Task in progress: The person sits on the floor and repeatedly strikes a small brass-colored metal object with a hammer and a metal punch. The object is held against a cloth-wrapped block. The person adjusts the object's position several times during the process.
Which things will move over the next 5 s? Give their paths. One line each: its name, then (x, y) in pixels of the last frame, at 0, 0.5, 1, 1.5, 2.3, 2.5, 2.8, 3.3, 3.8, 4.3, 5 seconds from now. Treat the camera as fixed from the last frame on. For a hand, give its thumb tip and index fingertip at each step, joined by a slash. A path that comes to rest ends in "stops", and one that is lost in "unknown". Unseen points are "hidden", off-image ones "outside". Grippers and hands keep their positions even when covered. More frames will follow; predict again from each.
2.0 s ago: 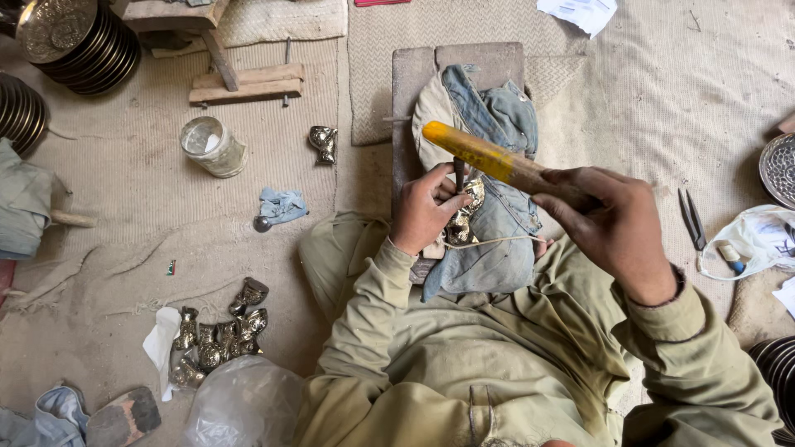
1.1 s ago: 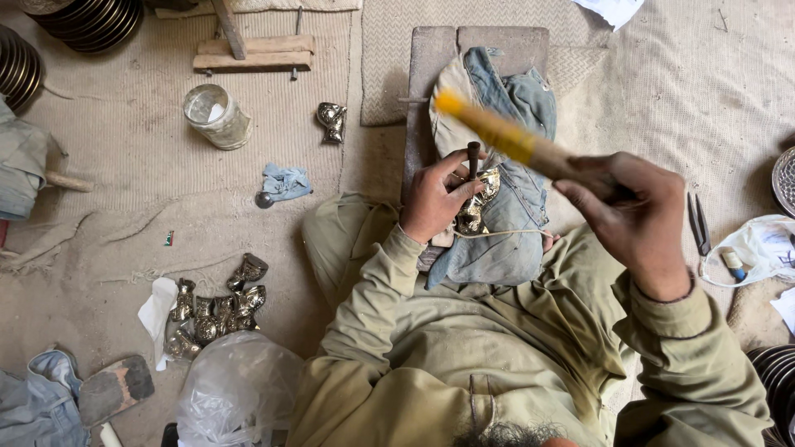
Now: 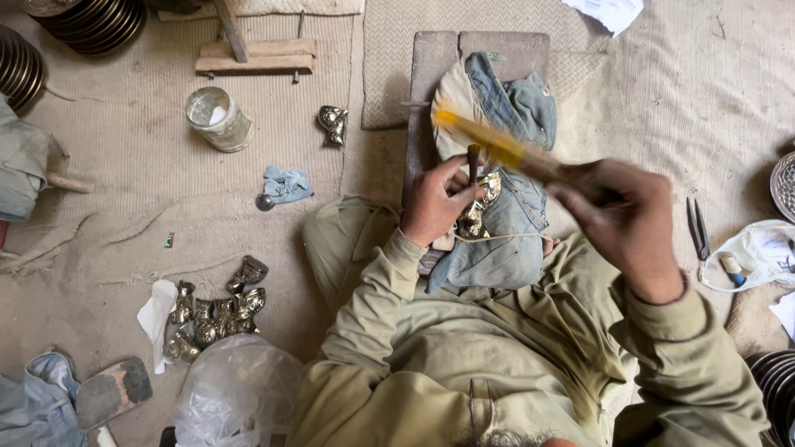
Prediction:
yellow-tipped flat hammer stick: (524, 156) (526, 160) (530, 160) (651, 122) (519, 148) (522, 148) (533, 126) (530, 127) (527, 145) (527, 131) (533, 153)
dark metal punch: (473, 165) (475, 168) (474, 167) (446, 165) (472, 162) (472, 159) (472, 159) (473, 159) (475, 159) (471, 158) (456, 164)
left hand: (484, 192)/(480, 162) (485, 192)/(481, 162) (483, 192)/(479, 159) (462, 181)/(453, 159) (484, 185)/(474, 152) (485, 183)/(475, 152) (486, 183)/(475, 150) (487, 186)/(477, 156) (487, 185)/(476, 152) (485, 182)/(473, 152) (460, 185)/(459, 157)
right hand: (559, 186)/(580, 177) (563, 184)/(583, 175) (564, 194)/(583, 184) (628, 197)/(615, 196) (562, 172)/(573, 160) (563, 169)/(574, 156) (575, 161)/(588, 147) (569, 167)/(582, 157) (577, 165)/(588, 155) (573, 160)/(589, 152) (522, 227)/(532, 203)

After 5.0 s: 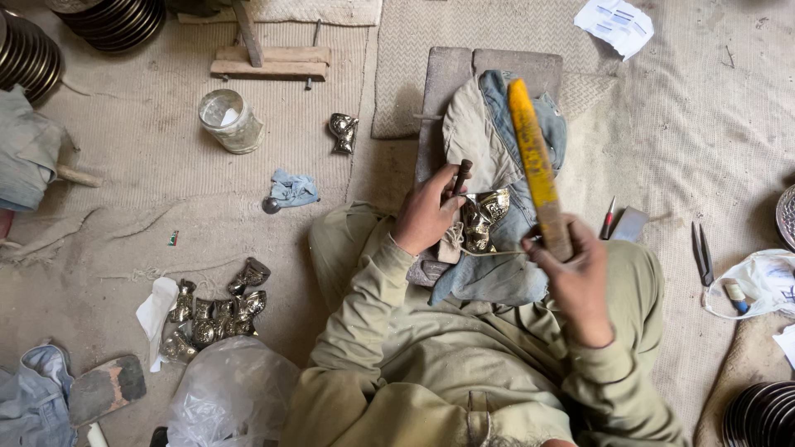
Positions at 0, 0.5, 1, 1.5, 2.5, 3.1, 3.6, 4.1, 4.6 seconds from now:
yellow-tipped flat hammer stick: (537, 171) (534, 190) (547, 194) (551, 177) (504, 177) (510, 186) (505, 175) (493, 138) (468, 146)
dark metal punch: (461, 178) (480, 187) (459, 178) (474, 180) (457, 190) (455, 188) (439, 175) (453, 167) (451, 169)
left hand: (464, 198)/(464, 171) (474, 197)/(480, 180) (479, 192)/(469, 175) (487, 195)/(480, 165) (477, 189)/(465, 171) (481, 186)/(468, 175) (461, 179)/(446, 166) (472, 182)/(456, 156) (470, 177)/(453, 159)
right hand: (523, 242)/(533, 220) (496, 259)/(506, 222) (542, 258)/(566, 225) (574, 235)/(599, 200) (542, 230)/(562, 203) (542, 231)/(550, 205) (543, 229)/(569, 204) (531, 185)/(545, 162) (505, 180)/(515, 154)

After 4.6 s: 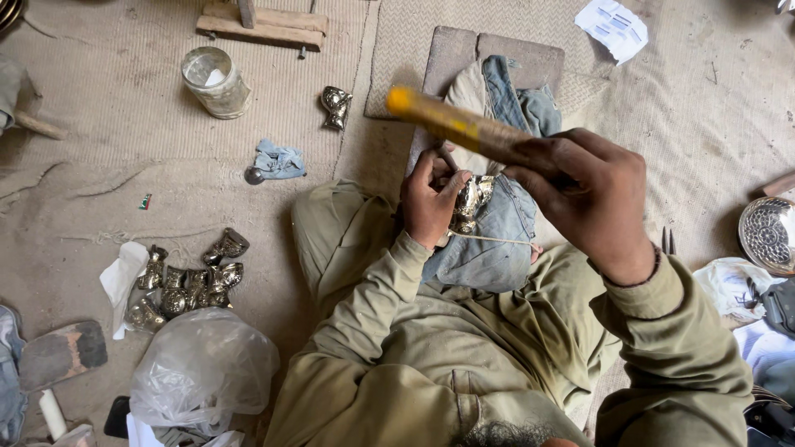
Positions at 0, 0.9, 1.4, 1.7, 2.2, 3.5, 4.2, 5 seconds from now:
yellow-tipped flat hammer stick: (478, 134) (489, 112) (499, 146) (497, 124) (491, 113) (507, 134) (508, 137) (516, 137)
dark metal punch: (450, 163) (460, 160) (462, 161) (460, 155) (461, 156) (463, 156) stops
left hand: (467, 172)/(453, 152) (475, 175)/(462, 146) (479, 177)/(461, 147) (480, 177)/(463, 148) (478, 176)/(464, 148) (483, 177)/(469, 150) stops
right hand: (512, 173)/(525, 146) (526, 155)/(542, 140) (520, 172)/(534, 154) (524, 153)/(537, 141) (525, 147)/(546, 139) (525, 152)/(538, 135) (531, 154)/(540, 135) (544, 152)/(555, 138)

